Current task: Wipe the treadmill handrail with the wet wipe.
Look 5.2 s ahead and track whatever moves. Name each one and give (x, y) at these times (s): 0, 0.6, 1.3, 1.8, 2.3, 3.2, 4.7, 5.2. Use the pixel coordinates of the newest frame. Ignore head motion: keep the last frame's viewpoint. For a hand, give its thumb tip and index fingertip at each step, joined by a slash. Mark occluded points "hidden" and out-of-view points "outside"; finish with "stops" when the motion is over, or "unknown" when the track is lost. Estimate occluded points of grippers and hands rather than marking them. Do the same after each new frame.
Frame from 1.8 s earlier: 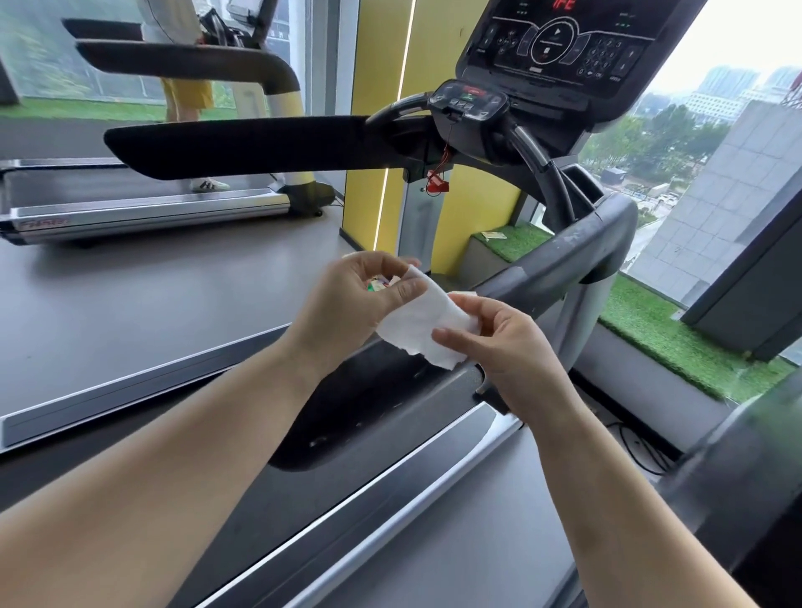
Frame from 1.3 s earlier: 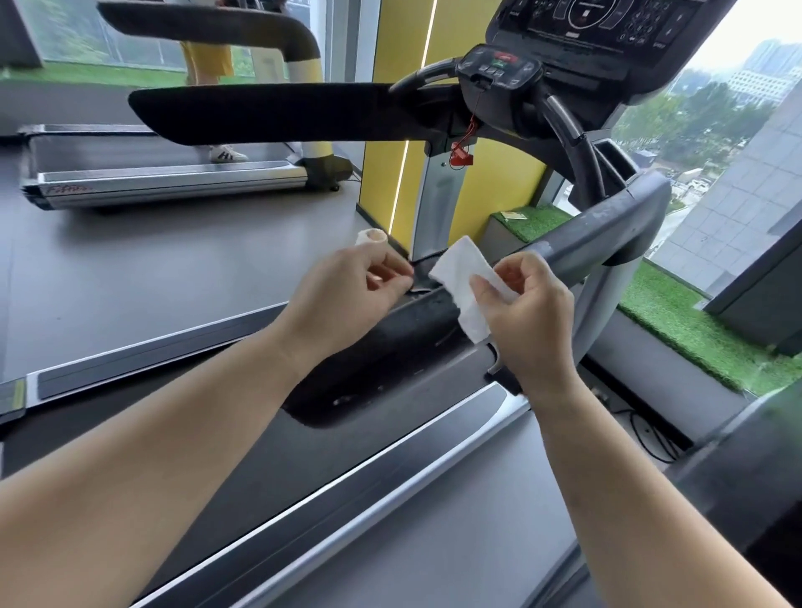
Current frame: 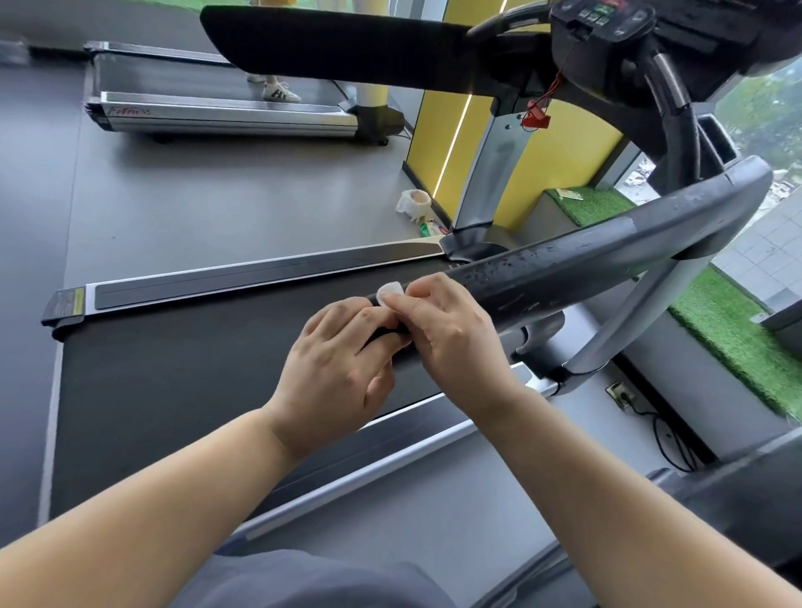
white wet wipe: (391, 295) (476, 277) (555, 248) (577, 233) (618, 222) (650, 210) (694, 196) (690, 195)
left hand: (383, 339)/(399, 327) (453, 330)/(461, 300) (538, 308)/(535, 271) (557, 293)/(556, 257) (594, 276)/(585, 245) (615, 265)/(611, 239) (654, 258)/(641, 232) (657, 256)/(644, 232)
right hand: (403, 305)/(386, 293) (486, 268)/(467, 256) (561, 240)/(544, 241) (582, 241)/(568, 223) (630, 231)/(611, 216) (658, 213)/(646, 199) (705, 203)/(695, 186) (692, 189)/(685, 197)

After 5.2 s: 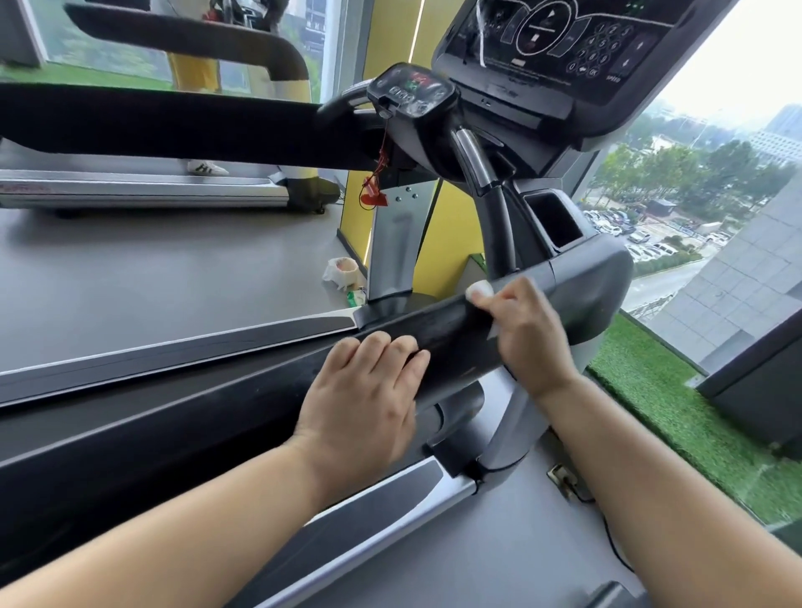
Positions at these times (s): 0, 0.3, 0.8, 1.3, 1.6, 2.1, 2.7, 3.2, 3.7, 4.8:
white wet wipe: (482, 296) (421, 307) (483, 284) (520, 271) (535, 265) (602, 278) (600, 301) (644, 321) (649, 326) (617, 303)
left hand: (409, 397)/(410, 354) (425, 390)/(425, 352) (459, 371)/(454, 336) (502, 356)/(497, 327) (521, 343)/(517, 316) (543, 328)/(537, 292) (603, 323)/(600, 294) (636, 302)/(631, 301) (660, 306)/(656, 303) (581, 313)/(591, 283)
right hand: (477, 291)/(483, 297) (413, 317)/(436, 326) (495, 296)/(472, 282) (537, 285)/(511, 270) (546, 276)/(524, 264) (606, 264)/(603, 249) (591, 294)/(588, 278) (670, 296)/(618, 305) (655, 316)/(628, 309) (605, 295)/(620, 302)

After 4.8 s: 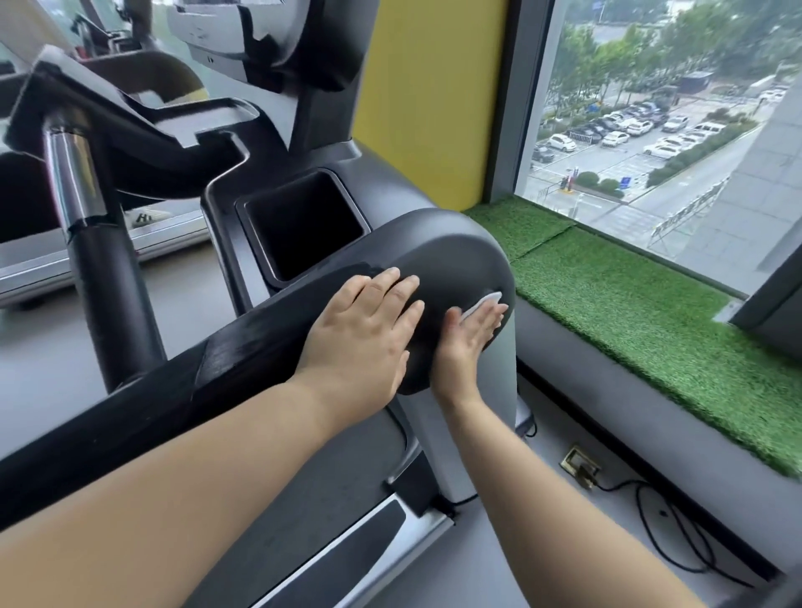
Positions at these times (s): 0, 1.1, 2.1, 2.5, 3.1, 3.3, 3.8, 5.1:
white wet wipe: (482, 306) (500, 254) (473, 298) (509, 290) (435, 350) (464, 328) (461, 323) (452, 292)
left hand: (390, 357)/(398, 303) (412, 340)/(421, 276) (416, 339)/(422, 273) (400, 358)/(400, 298) (372, 380)/(369, 333) (354, 391)/(354, 339) (340, 402)/(342, 350) (331, 402)/(337, 356)
right hand: (452, 302)/(494, 298) (482, 244)/(508, 245) (443, 303)/(486, 290) (490, 285)/(512, 284) (388, 352)/(444, 343) (445, 324)/(480, 324) (430, 318)/(472, 316) (415, 292)/(466, 281)

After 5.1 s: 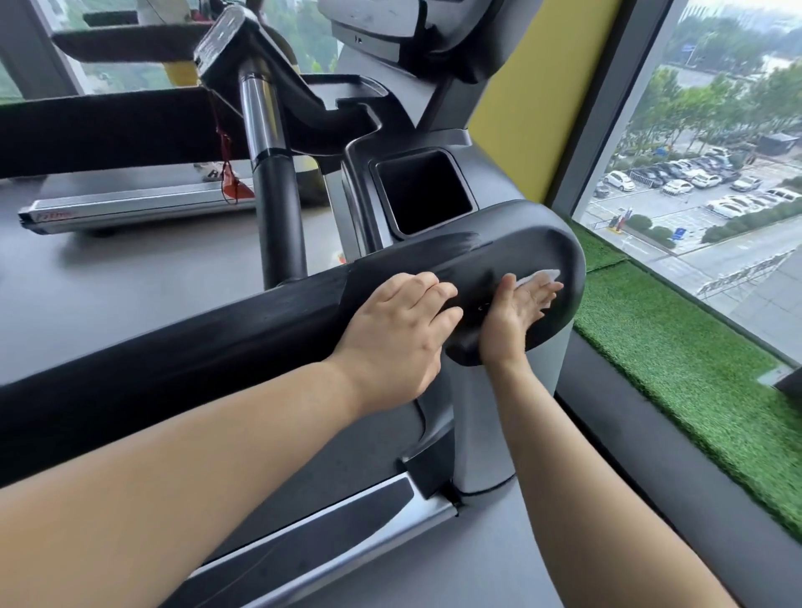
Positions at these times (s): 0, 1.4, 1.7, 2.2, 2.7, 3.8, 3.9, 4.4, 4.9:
white wet wipe: (536, 278) (517, 249) (548, 235) (503, 253) (457, 285) (431, 340) (465, 321) (474, 296) (466, 284)
left hand: (432, 340)/(435, 308) (431, 341)/(430, 304) (432, 343)/(425, 310) (405, 340)/(411, 299) (382, 361)/(394, 316) (360, 372)/(373, 329) (350, 375)/(367, 331) (321, 375)/(341, 332) (321, 376)/(341, 327)
right hand: (505, 271)/(550, 272) (484, 255)/(529, 231) (520, 239)/(556, 222) (463, 268)/(510, 243) (416, 307)/(473, 272) (403, 332)/(444, 324) (449, 312)/(479, 307) (437, 305)/(489, 286) (426, 301)/(481, 274)

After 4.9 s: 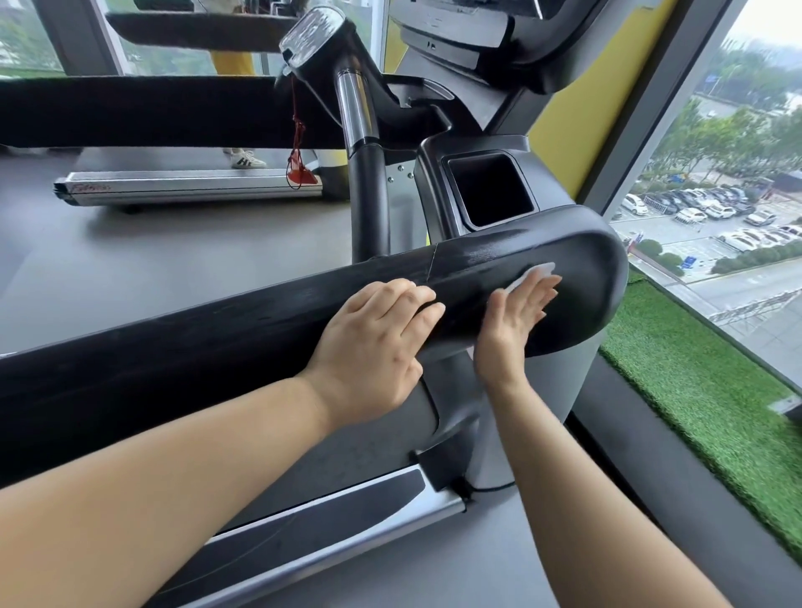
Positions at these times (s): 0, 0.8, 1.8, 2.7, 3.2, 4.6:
white wet wipe: (531, 276) (470, 271) (464, 298) (383, 342) (359, 355) (310, 337)
left hand: (408, 342)/(422, 302) (378, 348)/(396, 306) (358, 356)/(376, 317) (320, 386)/(341, 337) (298, 379)/(320, 336) (256, 399)/(279, 352)
right hand: (497, 286)/(542, 269) (427, 306)/(471, 257) (423, 336)/(466, 285) (329, 384)/(369, 339) (300, 383)/(365, 351) (254, 392)/(303, 330)

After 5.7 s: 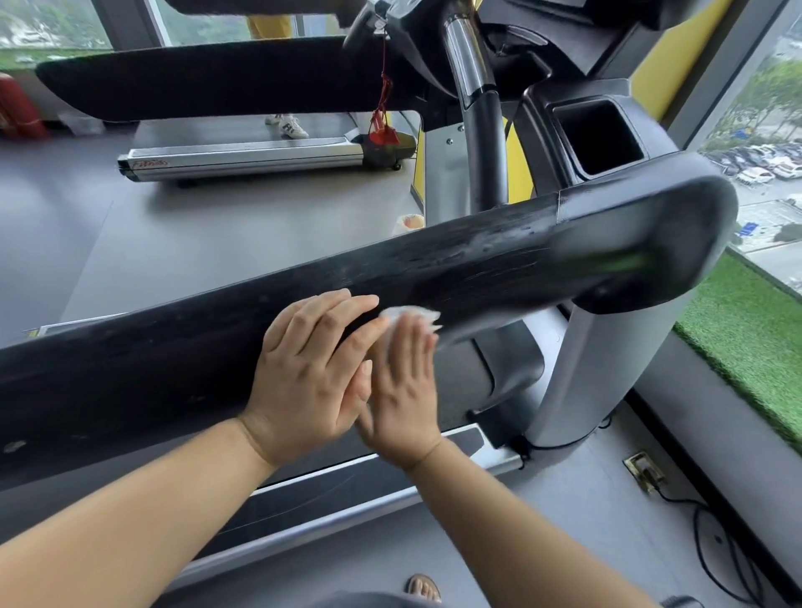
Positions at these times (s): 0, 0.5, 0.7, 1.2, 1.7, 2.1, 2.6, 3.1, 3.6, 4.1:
white wet wipe: (409, 318) (460, 294) (511, 270) (443, 346) (557, 275) (574, 266) (506, 301) (425, 337) (552, 267) (537, 271)
left hand: (364, 345)/(378, 303) (382, 345)/(395, 303) (399, 342)/(417, 299) (427, 330)/(439, 291) (430, 323)/(444, 287) (426, 326)/(435, 292) (391, 332)/(409, 291) (384, 348)/(401, 313) (356, 351)/(373, 315) (353, 355)/(370, 316)
right hand: (354, 373)/(394, 316) (401, 328)/(465, 282) (467, 300)/(519, 259) (456, 359)/(443, 322) (581, 251)/(581, 246) (574, 260)/(585, 242) (514, 302)/(499, 290) (426, 346)/(414, 333) (548, 264)/(545, 263) (530, 276)/(542, 259)

